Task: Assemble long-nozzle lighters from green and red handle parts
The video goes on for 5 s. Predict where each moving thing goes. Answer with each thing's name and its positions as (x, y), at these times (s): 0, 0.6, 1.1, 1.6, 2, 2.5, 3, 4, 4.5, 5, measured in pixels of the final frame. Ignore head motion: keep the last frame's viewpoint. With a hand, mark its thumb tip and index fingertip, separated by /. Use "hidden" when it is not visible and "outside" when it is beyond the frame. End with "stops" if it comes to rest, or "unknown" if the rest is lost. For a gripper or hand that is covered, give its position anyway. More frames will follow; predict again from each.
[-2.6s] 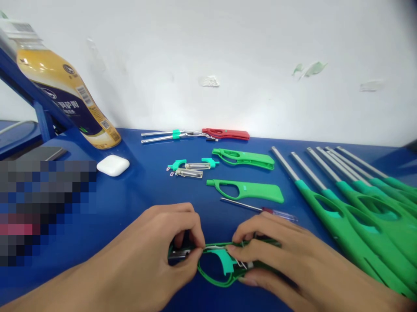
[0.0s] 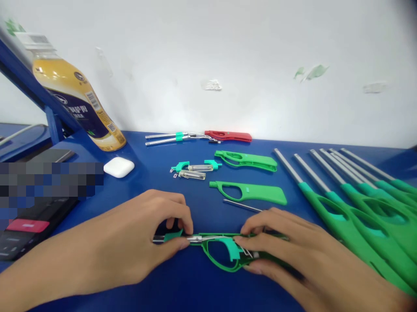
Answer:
green handle cover half: (250, 192) (250, 192) (250, 192) (250, 192) (250, 192) (250, 193) (258, 193) (252, 222) (252, 244) (249, 251)
left hand: (186, 236)/(185, 247) (189, 235)/(180, 244) (187, 237)/(178, 246) (206, 231)/(217, 240) (208, 216)/(217, 230) (204, 205)/(209, 215) (203, 205)/(209, 215) (198, 207)/(227, 202) (194, 229)/(211, 231) (194, 239)/(210, 243)
right hand: (251, 267)/(234, 257) (250, 262)/(233, 252) (254, 269)/(234, 246) (247, 256)/(237, 250) (274, 213)/(253, 200) (278, 202)/(253, 192) (273, 199)/(262, 190) (274, 239)/(254, 207) (274, 258)/(254, 229) (267, 263)/(245, 231)

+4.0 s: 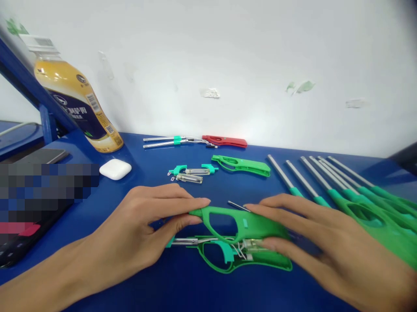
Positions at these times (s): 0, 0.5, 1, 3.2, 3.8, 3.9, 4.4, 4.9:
green long-nozzle lighter: (226, 254) (223, 254) (223, 258) (224, 233) (233, 232) (234, 231) (237, 233) (239, 250)
green handle cover half: (246, 225) (246, 247) (243, 254) (238, 236) (247, 234) (247, 233) (254, 235) (260, 250)
left hand: (196, 211)/(224, 206) (191, 232)/(207, 234) (191, 242)/(206, 246) unknown
right hand: (267, 242)/(249, 211) (266, 260)/(248, 232) (260, 266)/(240, 234) (246, 257)/(239, 234) (249, 247)/(239, 228) (249, 246)/(239, 227) (256, 246)/(242, 220) (257, 248)/(236, 237)

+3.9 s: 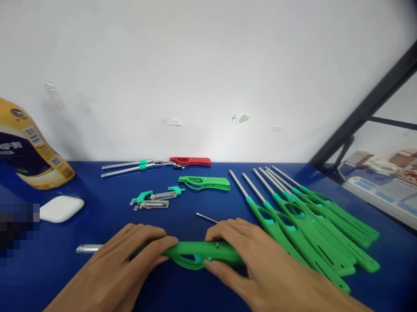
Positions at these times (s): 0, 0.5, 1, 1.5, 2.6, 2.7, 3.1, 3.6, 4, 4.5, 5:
green long-nozzle lighter: (197, 254) (196, 256) (194, 274) (194, 273) (197, 257) (198, 251) (195, 274) (192, 278) (195, 267) (192, 261) (177, 252)
green handle cover half: (210, 252) (212, 253) (214, 267) (211, 276) (215, 260) (216, 255) (214, 278) (211, 283) (214, 269) (212, 256) hidden
left hand: (156, 253)/(173, 243) (150, 257)/(178, 246) (151, 267)/(185, 247) (157, 269)/(180, 251) (152, 244)/(172, 227) (156, 243)/(173, 222) (144, 262)/(173, 249) (143, 264)/(174, 255) (161, 260)/(179, 246) (162, 260)/(180, 243) (166, 269)/(178, 226)
right hand: (211, 265)/(203, 248) (215, 263)/(205, 240) (206, 266)/(197, 260) (207, 286)/(193, 250) (210, 269)/(197, 240) (209, 267)/(196, 239) (209, 287)/(197, 250) unknown

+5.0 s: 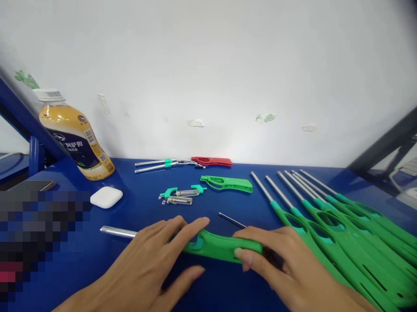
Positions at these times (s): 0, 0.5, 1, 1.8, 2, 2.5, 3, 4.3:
small screwdriver with red and clear handle: (240, 224) (242, 224) (241, 225) (248, 213) (253, 209) (240, 231) (236, 235) (234, 238)
left hand: (194, 259)/(204, 221) (186, 245)/(207, 224) (168, 202)/(169, 203) (172, 204)/(171, 209) (173, 203)/(174, 203) (188, 230)/(204, 229) (195, 234)/(208, 236) (196, 237)/(209, 240)
right hand: (235, 248)/(227, 245) (246, 218)/(242, 221) (246, 224)/(249, 229) (251, 218)/(251, 225) (257, 212)/(255, 220) (249, 232)/(241, 234) (245, 236)/(236, 238) (248, 242)/(236, 239)

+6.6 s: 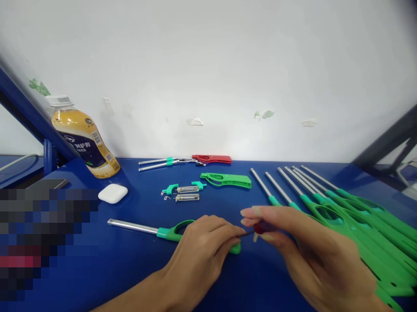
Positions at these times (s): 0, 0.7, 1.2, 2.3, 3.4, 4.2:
green long-nozzle lighter: (180, 232) (179, 231) (181, 232) (208, 253) (209, 247) (210, 247)
left hand: (239, 235)/(251, 236) (239, 233)/(250, 237) (239, 240)/(254, 240) (224, 259)/(233, 252) (225, 253)/(238, 248) (210, 260)/(238, 246)
right hand: (270, 227)/(249, 218) (269, 230)/(245, 219) (263, 224)/(254, 199) (259, 233)/(249, 201) (267, 227)/(253, 210) (270, 226)/(252, 200)

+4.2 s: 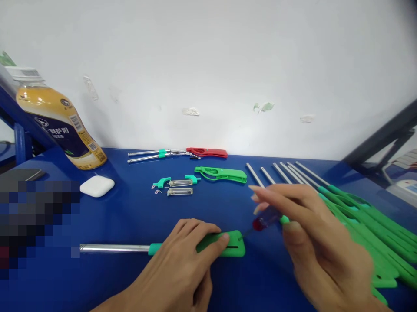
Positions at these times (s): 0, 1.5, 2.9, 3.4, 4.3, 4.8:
green long-nozzle lighter: (202, 244) (203, 243) (203, 245) (206, 253) (283, 237) (275, 204)
small screwdriver with red and clear handle: (259, 224) (258, 219) (258, 227) (301, 196) (315, 183) (231, 206)
left hand: (202, 257)/(232, 243) (200, 257)/(231, 240) (209, 244)/(227, 238) (219, 254)/(230, 248) (310, 294)/(306, 278) (171, 158)/(169, 147)
right hand: (268, 224)/(252, 197) (267, 220)/(251, 191) (258, 222)/(250, 217) (317, 174)/(305, 163) (335, 159)/(317, 152) (241, 230)/(222, 236)

